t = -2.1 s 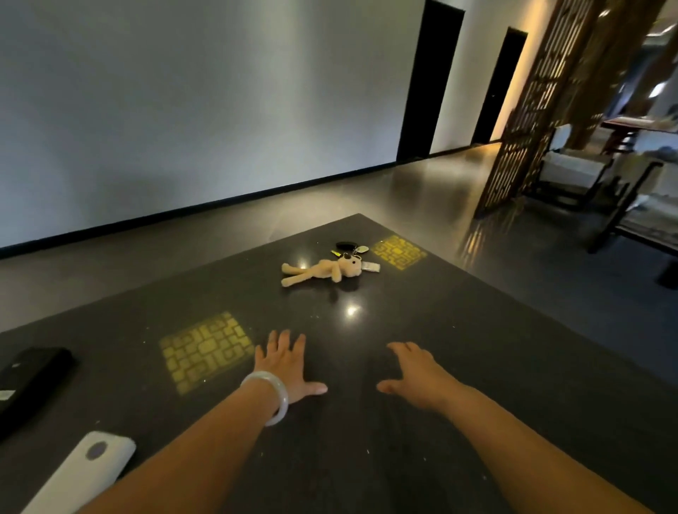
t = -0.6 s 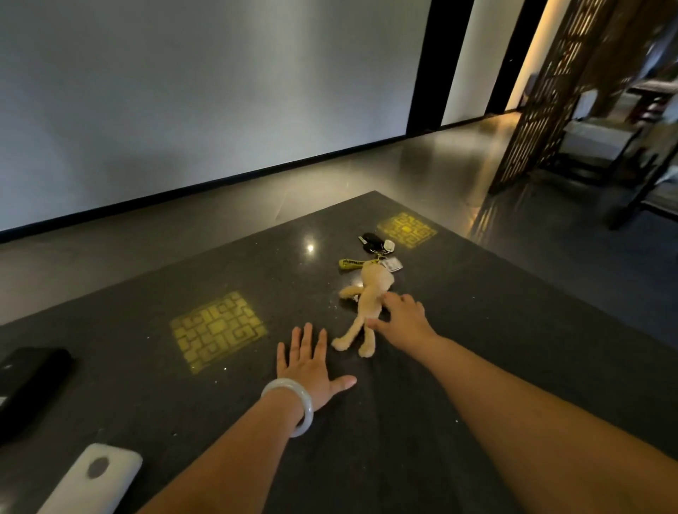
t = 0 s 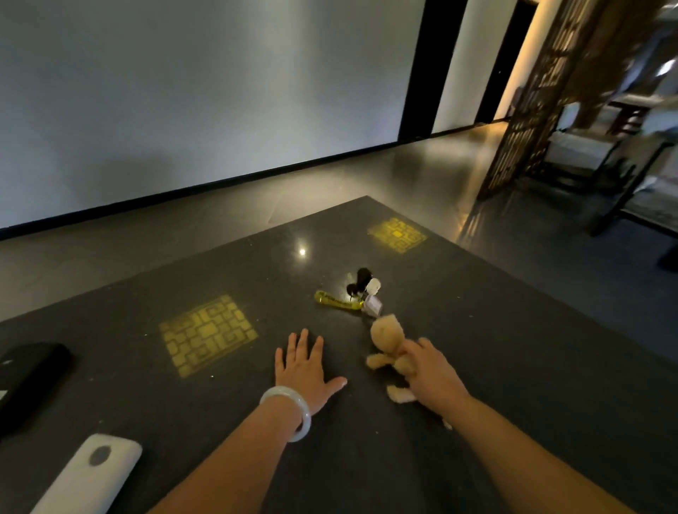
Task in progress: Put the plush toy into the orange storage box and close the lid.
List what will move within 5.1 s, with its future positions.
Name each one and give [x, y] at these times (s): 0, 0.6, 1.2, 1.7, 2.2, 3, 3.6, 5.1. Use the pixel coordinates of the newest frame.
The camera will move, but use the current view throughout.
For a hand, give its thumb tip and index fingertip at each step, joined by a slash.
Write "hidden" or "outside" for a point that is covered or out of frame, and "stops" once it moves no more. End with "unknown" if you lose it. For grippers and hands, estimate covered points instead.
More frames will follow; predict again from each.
beige plush bear keychain with keys: [403, 358] outside outside hidden hidden hidden hidden hidden
left hand: [343, 375]/[318, 330] outside/[522, 479] outside unknown
right hand: [402, 371]/[394, 352] outside outside unknown

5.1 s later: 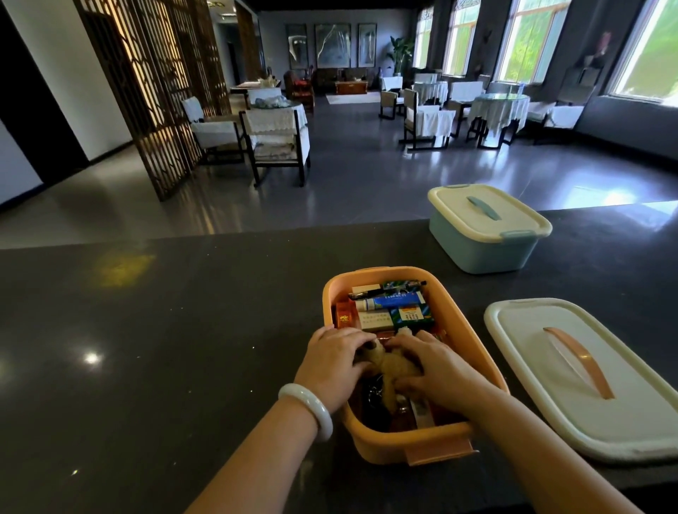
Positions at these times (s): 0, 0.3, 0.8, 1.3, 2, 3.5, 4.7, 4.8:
beige plush bear keychain with keys: [394, 365] [394, 366] [419, 372] [411, 366] [411, 366] hidden hidden hidden
cream lid with orange handle: [583, 369] [583, 369] [583, 369] [605, 367] [613, 341] [408, 346] stops
left hand: [373, 356]/[382, 328] [376, 356]/[382, 326] [415, 334]/[415, 301] [575, 350]/[541, 322] [578, 341]/[526, 300] [336, 345]/[318, 321] [433, 432]/[414, 360] [437, 475]/[415, 367]
right hand: [393, 378]/[383, 336] [393, 379]/[383, 334] [446, 331]/[437, 307] [619, 348]/[619, 332] [651, 350]/[651, 332] [463, 334]/[460, 315] [459, 477]/[439, 363] [454, 467]/[437, 365]

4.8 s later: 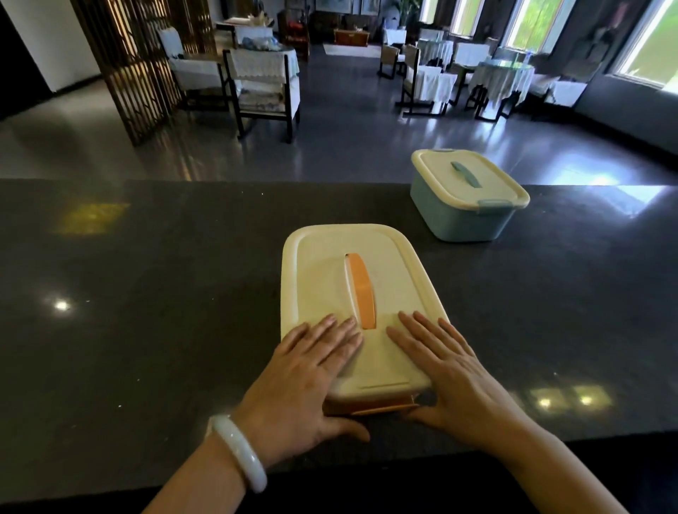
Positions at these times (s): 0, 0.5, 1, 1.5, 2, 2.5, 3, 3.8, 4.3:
orange storage box: [369, 406] [369, 406] [369, 406] hidden hidden hidden hidden [314, 392] [341, 339]
cream lid with orange handle: [360, 305] [362, 301] [362, 299] [362, 296] [364, 296] [363, 297] [363, 300] [328, 285] [326, 266]
left hand: [373, 426]/[367, 324] [369, 394]/[364, 334] [346, 268]/[332, 235] [348, 274]/[336, 242] [349, 272]/[335, 244] [346, 271]/[333, 243] [345, 273]/[334, 242] [284, 320]/[223, 295] [275, 295]/[233, 261]
right hand: [392, 419]/[389, 323] [402, 386]/[392, 329] [374, 297]/[376, 255] [338, 235]/[348, 222] [347, 234]/[346, 227] [350, 229]/[347, 228] [391, 252]/[400, 229] [388, 306]/[416, 289] [417, 275]/[417, 249]

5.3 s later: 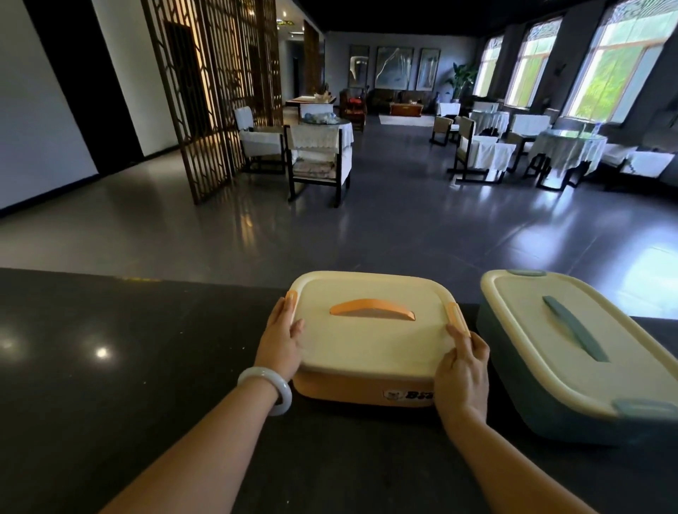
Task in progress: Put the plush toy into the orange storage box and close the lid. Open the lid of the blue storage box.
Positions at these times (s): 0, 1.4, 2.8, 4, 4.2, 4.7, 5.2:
orange storage box: [366, 389] [362, 359] stops
cream lid with orange handle: [373, 320] [366, 307] stops
blue storage box: [567, 408] [585, 416] outside outside outside outside outside
cream lid with blue handle: [577, 334] [591, 338] [612, 483] outside outside outside outside
left hand: [300, 317]/[288, 290] [562, 429]/[511, 394] outside/[486, 485] outside outside outside outside
right hand: [451, 346]/[452, 321] [637, 415]/[629, 422] outside outside outside outside outside

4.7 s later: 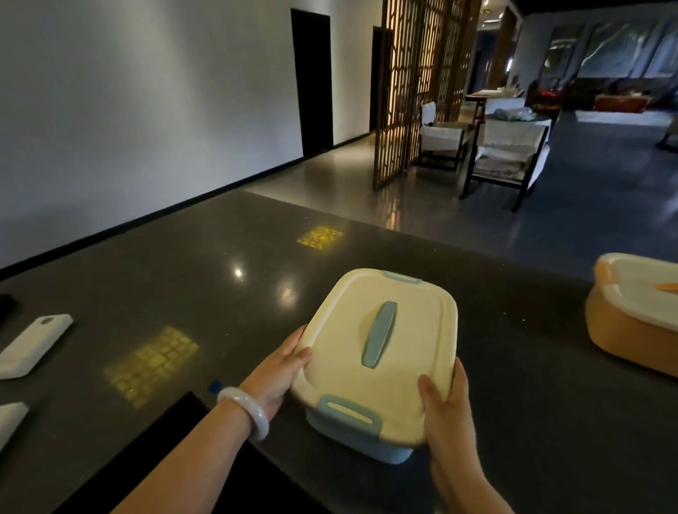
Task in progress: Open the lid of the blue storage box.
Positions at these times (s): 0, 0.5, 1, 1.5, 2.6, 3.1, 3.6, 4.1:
blue storage box: [362, 435] [345, 425] [336, 427] stops
cream lid with blue handle: [379, 342] [369, 337] [373, 341] [373, 341] [373, 341] [373, 341] [371, 343] [412, 318]
left hand: [310, 350]/[309, 326] [307, 334]/[304, 314] [330, 339]/[331, 307] [334, 341]/[335, 309] [368, 312]/[367, 284] [367, 311]/[367, 284] [337, 317]/[329, 300] [373, 291]/[360, 263]
right hand: [423, 372]/[456, 352] [408, 368]/[444, 350] [327, 411]/[332, 392] [323, 425]/[329, 408] [406, 273]/[399, 283] [419, 291]/[440, 270] [410, 359]/[455, 347] [466, 341]/[503, 321]

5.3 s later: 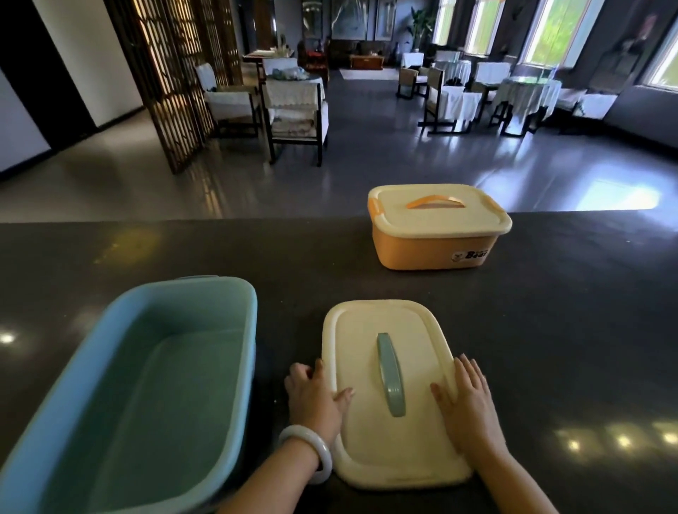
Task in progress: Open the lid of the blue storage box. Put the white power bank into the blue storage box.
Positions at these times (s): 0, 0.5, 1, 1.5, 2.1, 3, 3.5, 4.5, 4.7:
blue storage box: [143, 397] [143, 397] [166, 403] [102, 412] [81, 429] stops
cream lid with blue handle: [392, 382] [379, 366] stops
left hand: [354, 382]/[320, 355] [354, 366]/[328, 324] [65, 417]/[44, 391] outside outside unknown
right hand: [433, 379]/[461, 353] [412, 361]/[443, 331] [222, 370]/[251, 323] [174, 371]/[213, 326] outside outside outside outside outside

